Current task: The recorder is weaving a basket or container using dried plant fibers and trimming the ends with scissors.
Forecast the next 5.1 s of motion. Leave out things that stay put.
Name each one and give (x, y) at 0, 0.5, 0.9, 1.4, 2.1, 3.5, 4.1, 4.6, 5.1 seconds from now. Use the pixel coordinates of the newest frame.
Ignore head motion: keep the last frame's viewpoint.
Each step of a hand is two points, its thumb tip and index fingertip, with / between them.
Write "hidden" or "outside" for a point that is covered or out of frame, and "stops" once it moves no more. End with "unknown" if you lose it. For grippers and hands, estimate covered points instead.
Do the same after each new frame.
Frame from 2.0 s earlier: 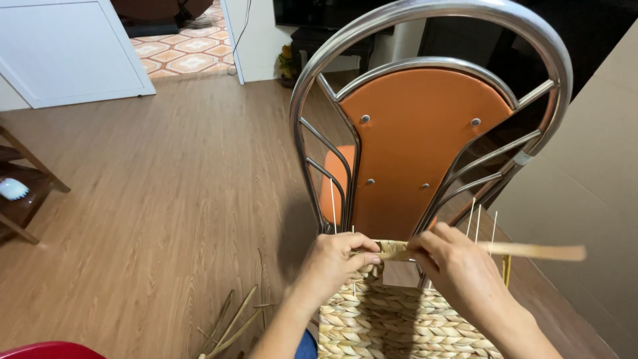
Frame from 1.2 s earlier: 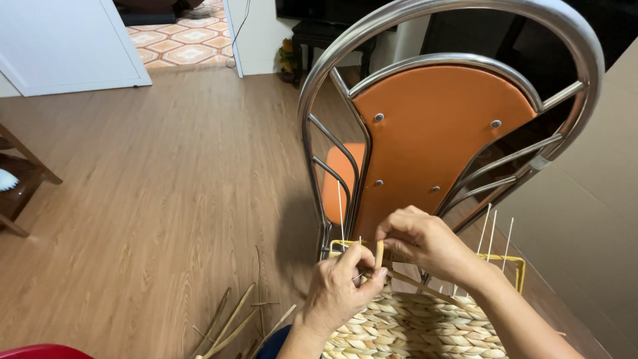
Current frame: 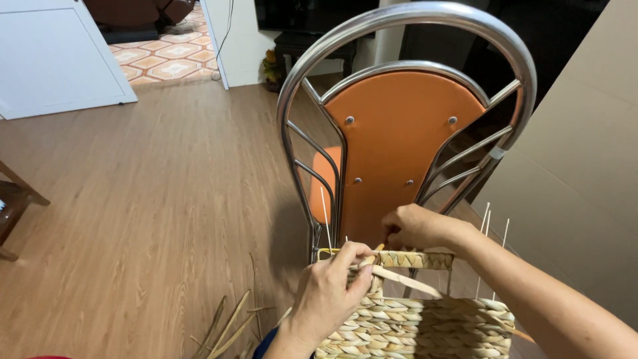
woven fiber basket: (414, 319) (410, 308) (411, 308) (410, 310) (413, 320) (419, 331) (420, 331) (421, 329) (415, 327)
short dried fiber strand: (377, 250) (377, 231) (375, 232) (377, 235) (380, 243) (389, 243) (395, 246) (397, 243) (386, 238)
tapered dried fiber strand: (409, 283) (414, 283) (412, 283) (412, 286) (414, 296) (426, 306) stops
left hand: (370, 265)/(365, 254) (386, 289)/(381, 258) (398, 294)/(378, 253) (390, 293)/(374, 258) (403, 320)/(384, 270) (379, 263)/(374, 253) (382, 265)/(378, 263) (386, 265)/(377, 259) (379, 266)/(374, 261)
right hand: (387, 245)/(386, 240) (394, 235)/(394, 240) (377, 233)/(375, 234) (381, 239)/(379, 237) (383, 247)/(381, 246) (383, 265)/(391, 265) (394, 260)/(401, 264) (391, 268)/(400, 263) (389, 237)/(382, 245)

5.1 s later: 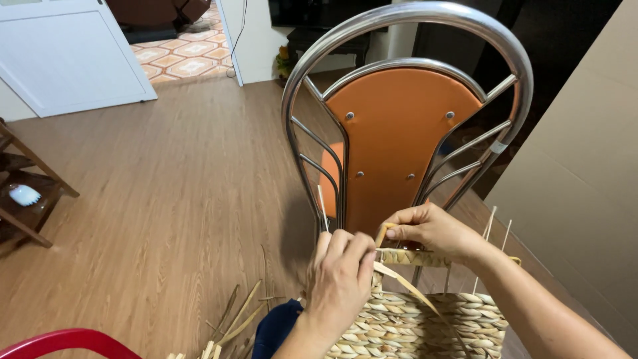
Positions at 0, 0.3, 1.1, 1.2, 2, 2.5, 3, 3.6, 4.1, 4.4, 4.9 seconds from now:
short dried fiber strand: (384, 229) (377, 227) (390, 236) (390, 239) (378, 232) (384, 236) (384, 233) (389, 243) (387, 241) (384, 239) (381, 237)
left hand: (374, 255)/(368, 250) (375, 282)/(378, 256) (389, 301)/(389, 260) (395, 304)/(390, 262) (409, 307)/(379, 257) (415, 317)/(381, 259) (425, 317)/(381, 257) (394, 295)/(391, 266) (385, 267)/(380, 267) (395, 287)/(387, 269) (404, 305)/(383, 259)
right hand: (387, 229)/(381, 237) (383, 236)/(378, 239) (395, 243)/(385, 252) (397, 247)/(386, 255) (384, 237)/(382, 239) (385, 235)/(385, 237) (388, 245)/(391, 248) (397, 252)/(381, 260) (388, 249)/(381, 259) (387, 245)/(383, 255) (385, 243)/(392, 251)

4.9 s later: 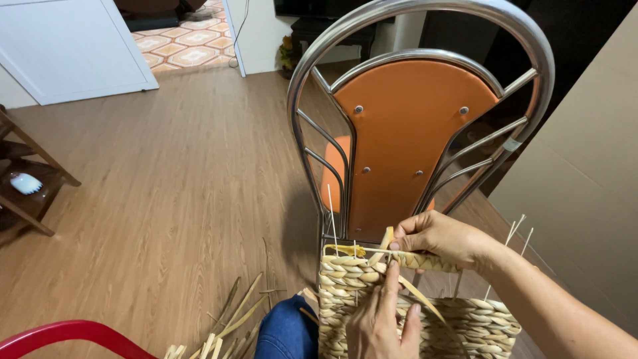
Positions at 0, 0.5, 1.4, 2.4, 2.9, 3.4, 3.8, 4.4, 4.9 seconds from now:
woven fiber basket: (423, 317) (423, 319) (421, 322) (408, 315) (413, 312) (413, 309) (413, 311) (405, 305) (412, 303)
short dried fiber strand: (388, 237) (392, 240) (391, 245) (389, 272) (409, 253) (399, 250) (404, 251) hidden hidden
tapered dried fiber strand: (424, 300) (433, 302) (435, 306) (425, 298) (422, 295) (415, 290) (419, 294) (404, 297) (445, 260)
left hand: (411, 308)/(390, 260) (408, 308)/(394, 262) (400, 269)/(391, 273) (385, 280)/(380, 282) (368, 253)/(367, 249) (376, 249)/(372, 251) (374, 240)/(370, 223) (349, 230)/(353, 228) (334, 244)/(335, 238)
right hand: (392, 243)/(399, 252) (398, 242)/(394, 256) (397, 248)/(387, 258) (394, 278)/(386, 258) (425, 267)/(422, 260) (407, 259)/(407, 251) (424, 260)/(421, 254) (395, 282)/(406, 271) (551, 280)/(547, 266)

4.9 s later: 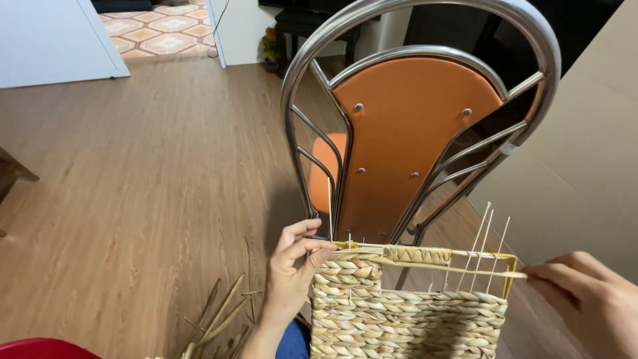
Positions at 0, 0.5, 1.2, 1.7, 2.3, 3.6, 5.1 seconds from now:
woven fiber basket: (409, 313) (407, 313) (395, 313) (399, 314) (399, 315) (393, 312) (403, 311)
tapered dried fiber strand: (439, 267) (414, 280) (401, 288) (408, 294) (351, 238) (317, 227) (385, 236)
left hand: (328, 251)/(329, 244) (312, 222)/(337, 213) (362, 249)/(388, 248) (373, 250)/(382, 247) (305, 217)/(315, 220) (305, 223)/(319, 234) (365, 268)/(358, 249)
right hand: (538, 285)/(533, 272) (425, 283)/(416, 268) (404, 277)/(403, 263) (399, 275)/(387, 262) (406, 268)/(393, 259) (351, 241)/(349, 249) (394, 227)/(383, 231)

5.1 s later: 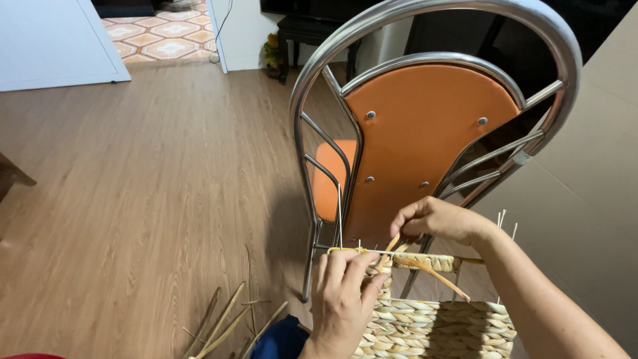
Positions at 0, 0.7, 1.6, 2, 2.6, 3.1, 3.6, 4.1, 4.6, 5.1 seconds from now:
woven fiber basket: (417, 319) (420, 321) (419, 323) (421, 329) (423, 331) (419, 336) (422, 347) (416, 348) (420, 343) (413, 336)
tapered dried fiber strand: (395, 241) (367, 240) (373, 312) (371, 320) (367, 327) (344, 334) (341, 355) outside (339, 349) (344, 345)
long dried fiber strand: hidden hidden hidden hidden hidden hidden hidden hidden (163, 306) (262, 318)
left hand: (379, 275)/(372, 255) (367, 241)/(366, 232) (351, 308)/(357, 299) (381, 265)/(372, 267) (363, 277)/(359, 257) (334, 270)/(330, 271) (178, 339)/(174, 334) unknown
right hand: (404, 232)/(393, 236) (413, 276)/(397, 258) (380, 252)/(376, 248) (387, 255)/(385, 250) (377, 262)/(377, 254) (375, 265)/(380, 258) (383, 270)/(388, 264) (377, 270)/(381, 265) (378, 267)/(382, 262) (380, 267)/(383, 259)

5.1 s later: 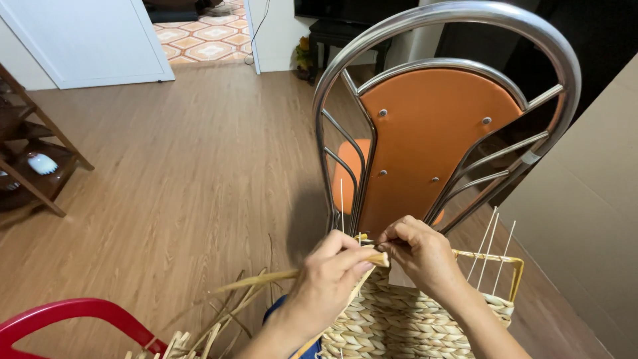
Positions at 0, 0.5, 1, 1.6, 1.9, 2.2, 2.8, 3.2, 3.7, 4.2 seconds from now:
woven fiber basket: (411, 311) (411, 305) (412, 302) stops
tapered dried fiber strand: (346, 312) (350, 309) (354, 306) (334, 234) (307, 205) (354, 191) (296, 246) (297, 250) (278, 245) hidden
long dried fiber strand: (274, 276) (253, 289) (202, 271) (209, 288) (205, 296) (228, 292) (247, 312) (245, 308) (194, 283) (220, 142)
left hand: (365, 263)/(371, 248) (372, 241)/(373, 233) (369, 240)/(367, 236) (351, 238)/(348, 234) (349, 223)/(339, 220) (365, 231)/(364, 225) (363, 242)/(363, 236) (362, 265)/(355, 246) (346, 247)/(344, 231) (340, 226)/(333, 227)
right hand: (384, 248)/(387, 241) (385, 252)/(392, 244) (381, 243)/(386, 236) (379, 234)/(380, 225) (372, 234)/(373, 225) (376, 229)/(377, 223) (368, 234)/(368, 229) (367, 231)/(369, 225) (376, 219)/(373, 219) (359, 230)/(359, 222)

